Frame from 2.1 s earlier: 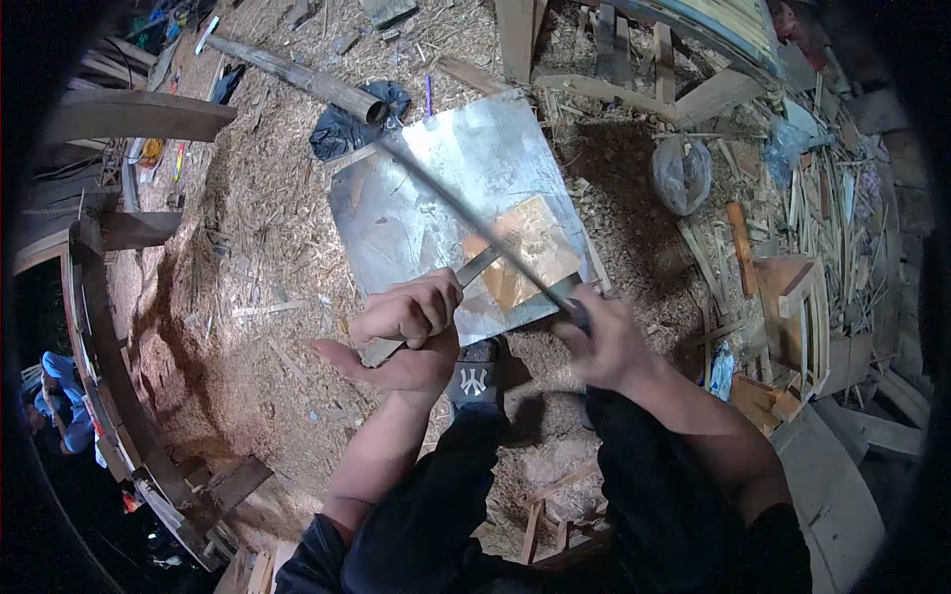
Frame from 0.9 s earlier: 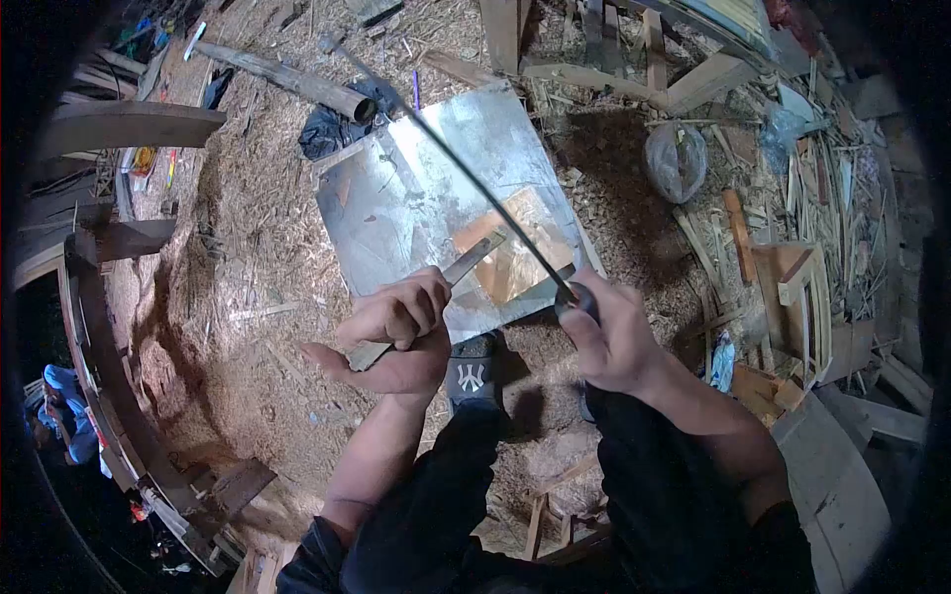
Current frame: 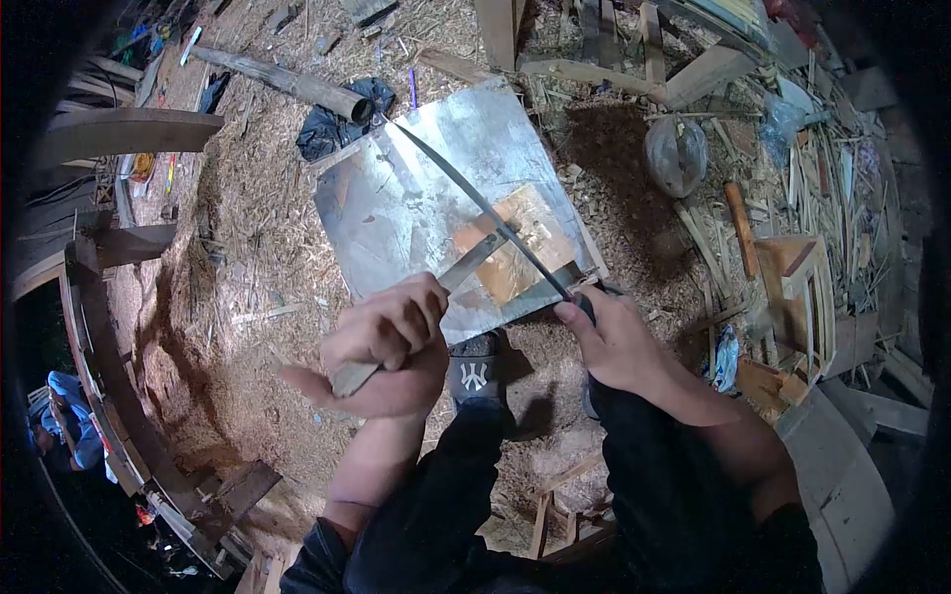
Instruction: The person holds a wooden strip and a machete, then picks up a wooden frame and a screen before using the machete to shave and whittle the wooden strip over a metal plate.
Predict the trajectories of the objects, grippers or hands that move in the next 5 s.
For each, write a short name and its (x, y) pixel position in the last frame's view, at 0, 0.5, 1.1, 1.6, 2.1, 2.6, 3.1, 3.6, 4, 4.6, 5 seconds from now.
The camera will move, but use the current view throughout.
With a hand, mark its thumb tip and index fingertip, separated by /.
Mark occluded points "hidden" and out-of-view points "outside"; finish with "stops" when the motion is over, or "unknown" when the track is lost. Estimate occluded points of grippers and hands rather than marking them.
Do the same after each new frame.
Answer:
machete with black handle: (498, 220) (489, 233) (530, 191) (526, 222) (554, 223) (541, 213) (506, 207) (545, 184) (515, 205) (539, 175) (511, 194)
thin wooden strip: (438, 288) (438, 286) (450, 283) (447, 283) (410, 266) (439, 293) (419, 311) (404, 301) (392, 307) (401, 305) (401, 306)
left hand: (268, 377)/(387, 363) (289, 342)/(396, 343) (293, 349)/(400, 347) (287, 352)/(389, 348) (263, 315)/(346, 311) (328, 421)/(405, 352) (404, 331)/(435, 348) (367, 295)/(414, 329) (348, 295)/(404, 336) (353, 297)/(413, 336) (356, 290)/(412, 332)
right hand: (558, 303)/(576, 310) (559, 306)/(574, 309) (586, 264)/(593, 316) (570, 284)/(583, 319) (595, 266)/(590, 318) (575, 286)/(577, 259) (568, 294)/(550, 249) (585, 292)/(576, 236) (565, 292)/(551, 248) (581, 313)/(571, 237) (558, 295)/(538, 241)

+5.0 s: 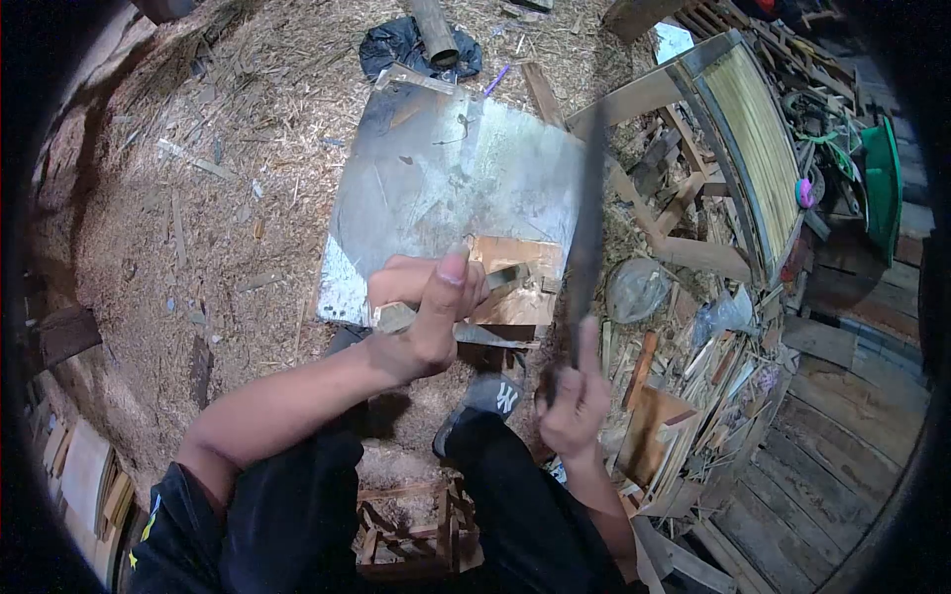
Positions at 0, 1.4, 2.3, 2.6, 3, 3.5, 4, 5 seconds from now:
machete with black handle: (585, 260) (618, 270) (636, 276) (543, 273) (570, 280) (537, 268) (534, 273) (555, 300)
thin wooden strip: (468, 291) (476, 284) (485, 287) (493, 284) (524, 276) (552, 283) (531, 279) (471, 251)
left hand: (449, 245)/(439, 318) (455, 242)/(449, 310) (462, 244)/(457, 315) (478, 238)/(469, 307) (535, 226)/(524, 287) (543, 223)/(521, 298) (502, 215)/(483, 293) (381, 168)/(388, 245)
right hand: (563, 358)/(580, 309) (567, 395)/(581, 351) (585, 400)/(609, 349) (549, 351)/(556, 317) (527, 369)/(528, 370) (539, 358)/(543, 362) (534, 370)/(544, 379) (529, 382)/(542, 392)

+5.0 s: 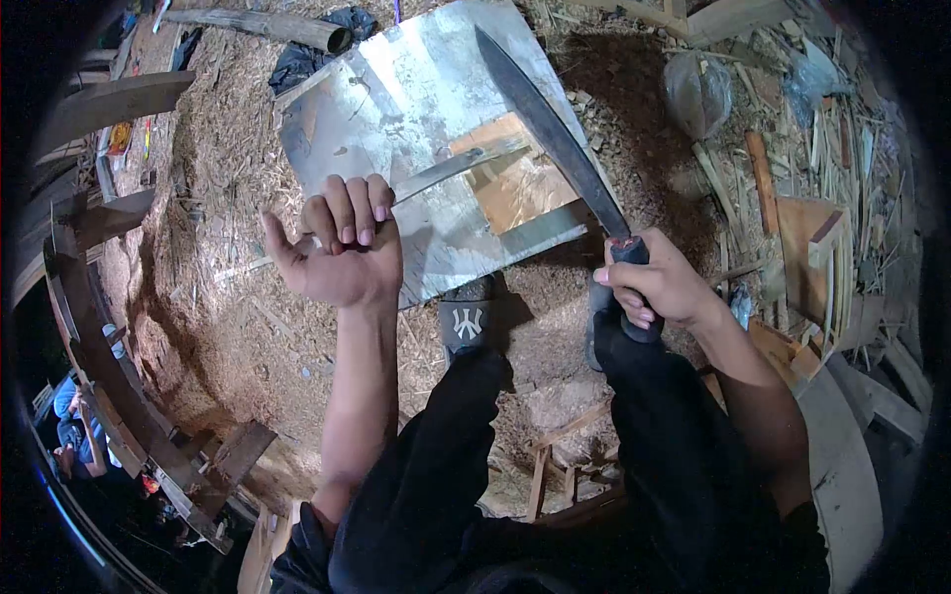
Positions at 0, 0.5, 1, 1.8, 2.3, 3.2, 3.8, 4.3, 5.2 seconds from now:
machete with black handle: (572, 160) (564, 158) (561, 154) (513, 154) (510, 149) (467, 183) (480, 188) (471, 205) (468, 225)
thin wooden strip: (409, 187) (467, 219) (478, 236) (437, 208) (442, 206) (443, 215) (460, 220) (464, 226) (474, 220)
left hand: (260, 210)/(325, 248) (344, 359)/(399, 314) (422, 386)/(433, 325) (262, 363)/(377, 263) (281, 366)/(387, 298) (310, 285)/(390, 308) (347, 316)/(396, 311) (376, 325)/(413, 311) (399, 308)/(408, 317)
right hand: (599, 271)/(622, 275) (597, 269)/(621, 281) (590, 262)/(615, 272) (585, 249)/(588, 251) (585, 240)/(592, 251) (561, 250)/(585, 259) (578, 253)/(599, 269) (571, 263)/(603, 267) (579, 285)/(611, 293)

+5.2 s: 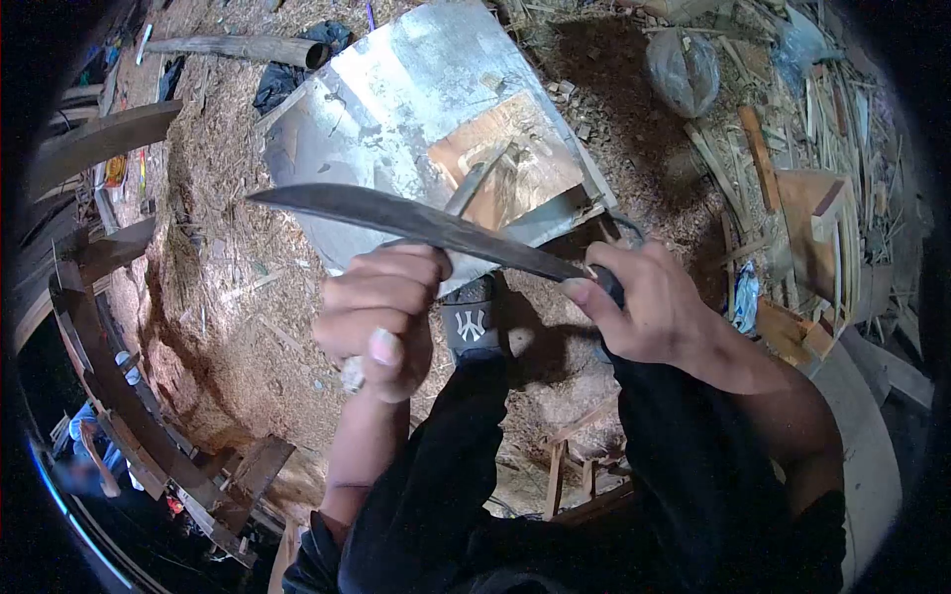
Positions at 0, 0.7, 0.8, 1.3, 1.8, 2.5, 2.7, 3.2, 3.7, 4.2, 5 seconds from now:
machete with black handle: (449, 232) (460, 222) (482, 189) (497, 181) (474, 201) (482, 194) (487, 188) (470, 216) (503, 163) (507, 155) (518, 133)
thin wooden strip: (441, 230) (442, 239) (451, 241) (447, 237) (454, 239) (454, 234) (455, 237) (456, 238) (446, 237) (436, 234) (398, 197)
left hand: (368, 328)/(390, 332) (408, 331)/(401, 336) (424, 342)/(407, 341) (410, 357)/(425, 331) (424, 365)/(433, 332) (408, 338)/(418, 331) (422, 339)/(422, 333) (424, 339)/(427, 335) (402, 337)/(414, 334) (386, 332)/(399, 328) (287, 221)/(316, 263)
right hand: (564, 284)/(603, 288) (578, 267)/(618, 276) (577, 261)/(615, 272) (596, 245)/(630, 265) (580, 256)/(615, 268) (580, 260)/(618, 272) (589, 249)/(623, 260) (570, 276)/(607, 285) (580, 220)/(606, 242) (591, 214)/(620, 238) (596, 201)/(616, 254)

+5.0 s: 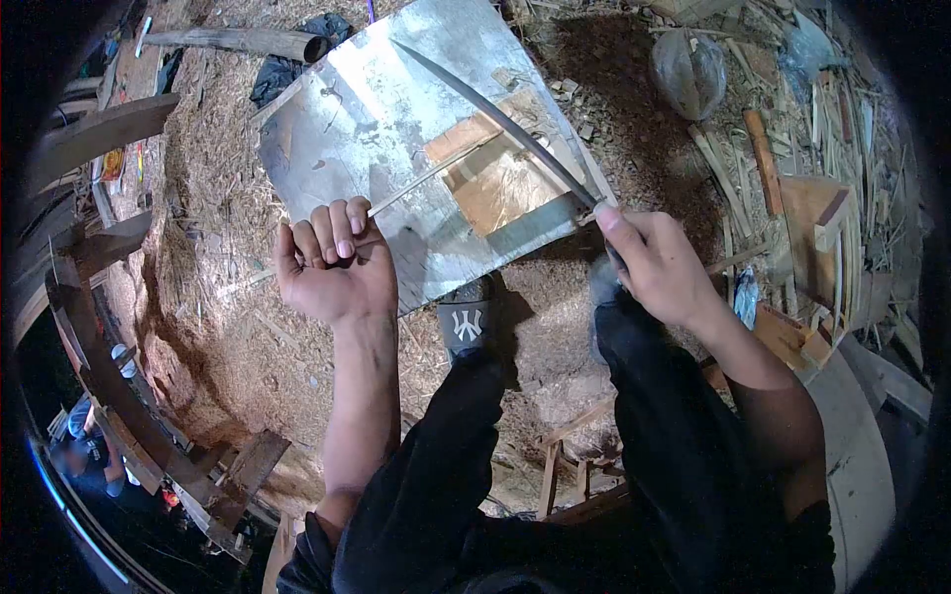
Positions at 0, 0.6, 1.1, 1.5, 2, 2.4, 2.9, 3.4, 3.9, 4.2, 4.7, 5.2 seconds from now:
machete with black handle: (520, 134) (497, 142) (485, 139) (452, 130) (505, 125) (508, 139) (514, 131) (496, 138) (532, 116) (537, 126) (480, 164) (469, 167)
thin wooden strip: (394, 198) (411, 228) (469, 256) (465, 253) (458, 243) (455, 243) (452, 242) (459, 243) (460, 246) (461, 247) (424, 230) (413, 229)
left hand: (280, 222)/(309, 266) (287, 313)/(351, 318) (495, 403)/(440, 353) (477, 389)/(431, 348) (453, 368)/(422, 347) (452, 364)/(423, 346) (428, 356)/(412, 340) (463, 369)/(426, 345) (473, 377)/(425, 346) (471, 377)/(425, 348) (329, 300)/(366, 318) (312, 295)/(354, 312)
right hand: (599, 207)/(617, 261) (582, 220)/(596, 250) (580, 226)/(587, 237) (578, 239)/(596, 249) (592, 219)/(606, 242) (595, 221)/(606, 237) (604, 225)/(613, 243) (597, 240)/(615, 256) (605, 216)/(614, 236) (605, 225)/(615, 244) (571, 226)/(586, 245) (553, 234)/(577, 252)

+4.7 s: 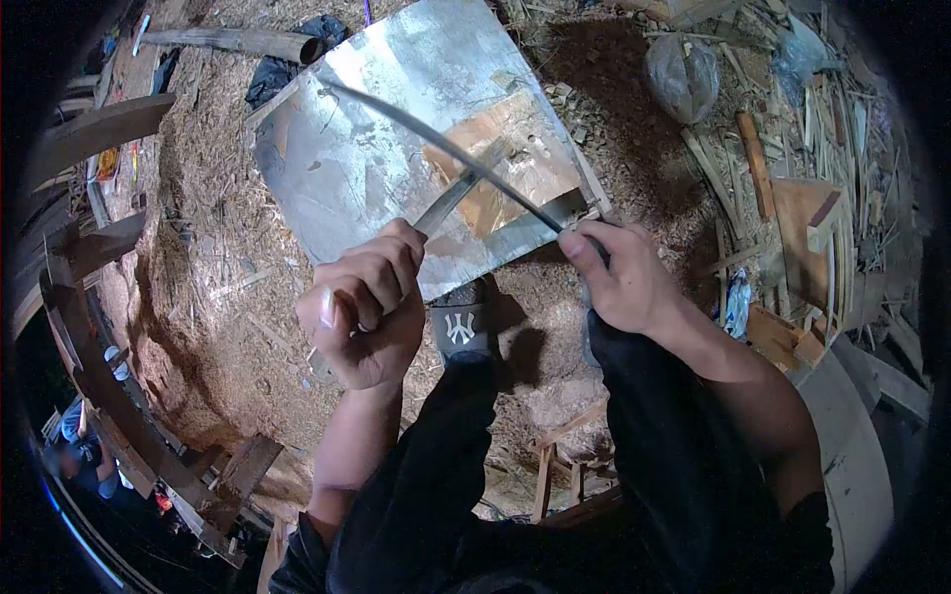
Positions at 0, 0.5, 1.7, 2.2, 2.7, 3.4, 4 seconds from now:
machete with black handle: (475, 166) (464, 169) (482, 86) (380, 80) (368, 82) stops
thin wooden strip: (421, 230) (409, 229) (365, 195) (319, 190) (319, 200) (394, 133) (396, 157)
left hand: (326, 298)/(361, 319) (308, 294)/(349, 312) (225, 215)/(268, 246) (207, 232)/(241, 253) (197, 241)/(243, 260) (274, 153)/(319, 132) (401, 159)/(400, 167)
right hand: (565, 228)/(580, 246) (548, 235)/(571, 254) (559, 161)/(586, 166) (438, 88)/(459, 51) (403, 132)/(430, 158) (466, 202)/(472, 198) (446, 249)/(455, 252)

